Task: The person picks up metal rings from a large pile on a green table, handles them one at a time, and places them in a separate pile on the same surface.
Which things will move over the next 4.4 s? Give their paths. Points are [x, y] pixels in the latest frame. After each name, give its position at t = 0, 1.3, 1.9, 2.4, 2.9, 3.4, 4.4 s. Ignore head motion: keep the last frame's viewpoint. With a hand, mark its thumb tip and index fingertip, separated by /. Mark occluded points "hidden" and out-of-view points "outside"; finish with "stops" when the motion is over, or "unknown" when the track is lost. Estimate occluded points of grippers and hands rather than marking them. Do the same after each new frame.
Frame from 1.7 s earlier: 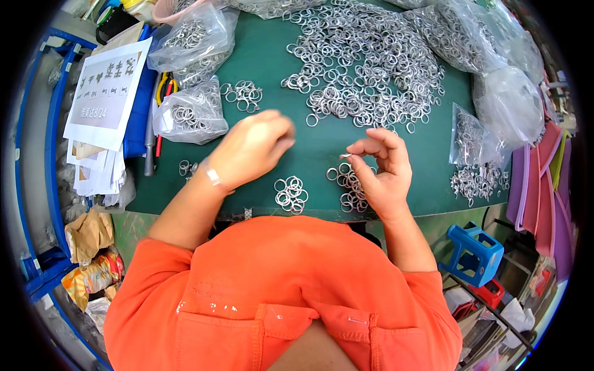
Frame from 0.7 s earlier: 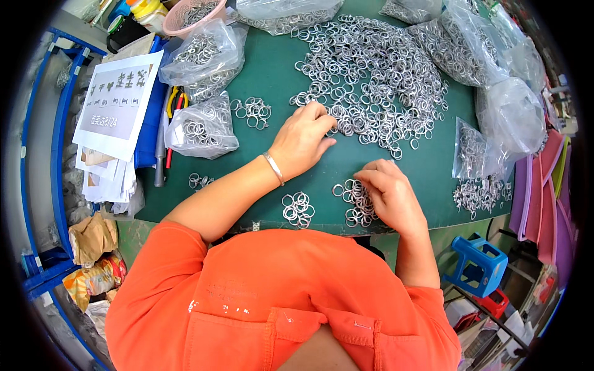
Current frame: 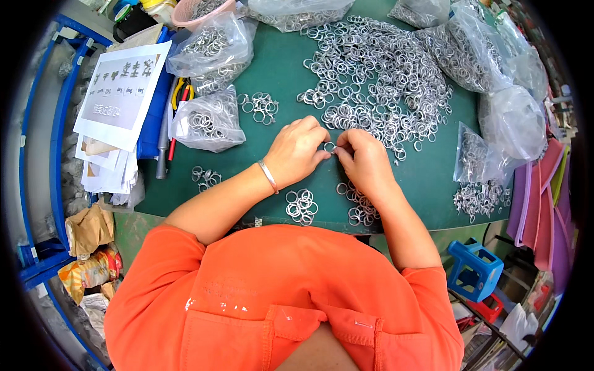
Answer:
tangled silver metal rings: hidden hidden [378, 129] [358, 128] [362, 137] [359, 137] [361, 144]
left hand: [324, 153]/[325, 139] [309, 192]/[311, 188] [343, 130]/[346, 114] [349, 128]/[352, 121] [348, 138]/[354, 132] [351, 137]/[356, 130] [348, 142]/[353, 137]
right hand: [338, 150]/[343, 144] [366, 153]/[365, 146] [377, 131]/[377, 125] [363, 137]/[365, 123] [358, 145]/[369, 128] [359, 147]/[369, 126] [354, 149]/[362, 132]

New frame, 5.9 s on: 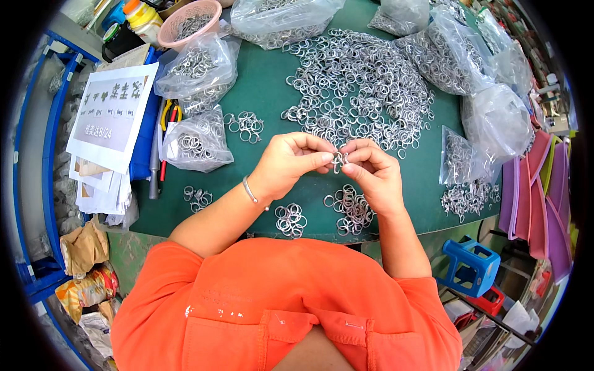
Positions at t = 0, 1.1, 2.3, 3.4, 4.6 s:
left hand: [328, 158]/[329, 151] [331, 168]/[337, 158] [327, 157]/[329, 151] [300, 131]/[304, 112] [287, 95]/[284, 76]
right hand: [343, 166]/[344, 160] [344, 169]/[349, 167] [339, 170]/[343, 163] [469, 147]/[472, 141] [383, 164]/[387, 158]

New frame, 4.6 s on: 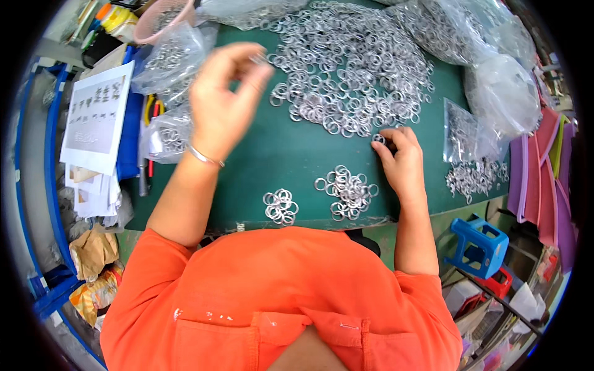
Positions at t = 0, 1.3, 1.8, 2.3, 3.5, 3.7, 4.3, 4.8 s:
silver metal ring: [379, 139] [351, 138] hidden hidden hidden hidden hidden hidden
silver metal ring: hidden hidden [357, 147] [357, 147] [365, 137] [359, 149] hidden hidden
left hand: [264, 73]/[258, 53] [343, 136]/[347, 126] [175, 35]/[176, 29] [150, 130]/[156, 123] [183, 187]/[187, 180] [241, 179]/[240, 161] [187, 192]/[187, 185] [306, 103]/[301, 98]
right hand: [380, 142]/[385, 136] [357, 140]/[351, 134] [394, 143]/[389, 138] [394, 149]/[394, 144] [366, 137]/[372, 133] [358, 149]/[360, 143] [343, 123]/[342, 115] [344, 107]/[336, 97]

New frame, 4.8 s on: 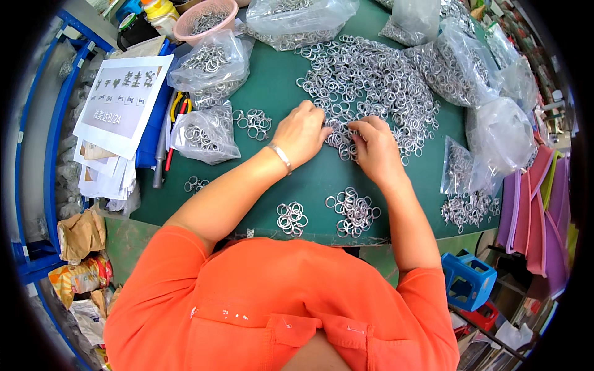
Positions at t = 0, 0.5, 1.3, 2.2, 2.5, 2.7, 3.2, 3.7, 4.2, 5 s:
tangled silver metal rings: hidden [343, 134] [338, 132] [341, 146] [339, 146] [337, 145] [351, 150] [345, 157] stops
left hand: [324, 128]/[320, 122] [307, 141]/[305, 138] [308, 147]/[309, 139] [330, 143]/[333, 137] [330, 146]/[333, 141] [330, 145]/[333, 141] [322, 141]/[329, 136] [335, 153]/[340, 147] [336, 154]/[338, 149] [338, 156]/[337, 153]
right hand: [357, 136]/[351, 126] [342, 136]/[347, 128] [342, 131]/[344, 126] [343, 156]/[345, 142] [347, 158]/[345, 140] [346, 158]/[345, 142] [347, 160]/[350, 140] [346, 169]/[349, 151] [344, 175]/[349, 158] [352, 165]/[354, 159]

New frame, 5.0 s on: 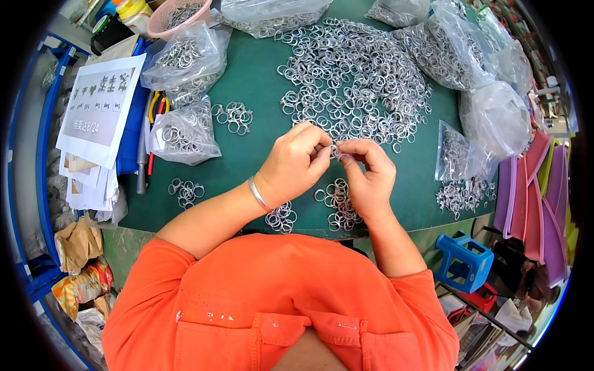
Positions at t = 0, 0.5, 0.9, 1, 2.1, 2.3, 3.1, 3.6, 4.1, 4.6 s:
silver metal ring: hidden hidden hidden hidden hidden [333, 159] [321, 191] [285, 203] hidden hidden
silver metal ring: hidden hidden hidden hidden hidden hidden hidden [337, 151] [350, 165] [340, 148]
left hand: [326, 147]/[325, 144] [323, 149]/[330, 145] [322, 150]/[325, 146] [321, 152]/[325, 147] [325, 150]/[330, 125] [328, 161]/[337, 134] [319, 198]/[320, 170] [286, 202]/[289, 197] [323, 153]/[329, 142] [331, 150]/[332, 147]
right hand: [342, 155]/[343, 149] [342, 156]/[340, 152] [340, 154]/[338, 149] [342, 155]/[341, 148] [437, 146]/[439, 136] [340, 161]/[338, 151] [324, 187]/[321, 181] [347, 159]/[347, 151] [347, 165]/[347, 161] [345, 157]/[343, 148]

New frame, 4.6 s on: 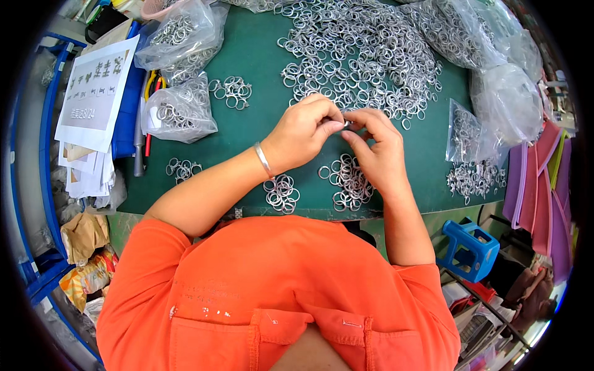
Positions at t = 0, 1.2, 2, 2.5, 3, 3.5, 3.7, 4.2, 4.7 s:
silver metal ring: hidden [355, 113] [372, 130] [365, 147] [368, 147] hidden hidden hidden hidden
silver metal ring: hidden hidden hidden hidden hidden hidden [319, 115] [358, 140] [352, 165]
left hand: [336, 125]/[337, 122] [327, 117]/[330, 112] [321, 125]/[324, 119] [309, 108]/[315, 93] [352, 157]/[355, 142] [308, 181]/[308, 174] [292, 177]/[294, 168] [332, 116]/[334, 104] [331, 115]/[331, 112]
right hand: [351, 133]/[349, 123] [359, 113]/[356, 108] [369, 131]/[364, 125] [370, 146]/[373, 136] [371, 149]/[373, 144] [354, 145]/[352, 140] [325, 119]/[325, 111] [357, 142]/[363, 136] [357, 166]/[357, 155]

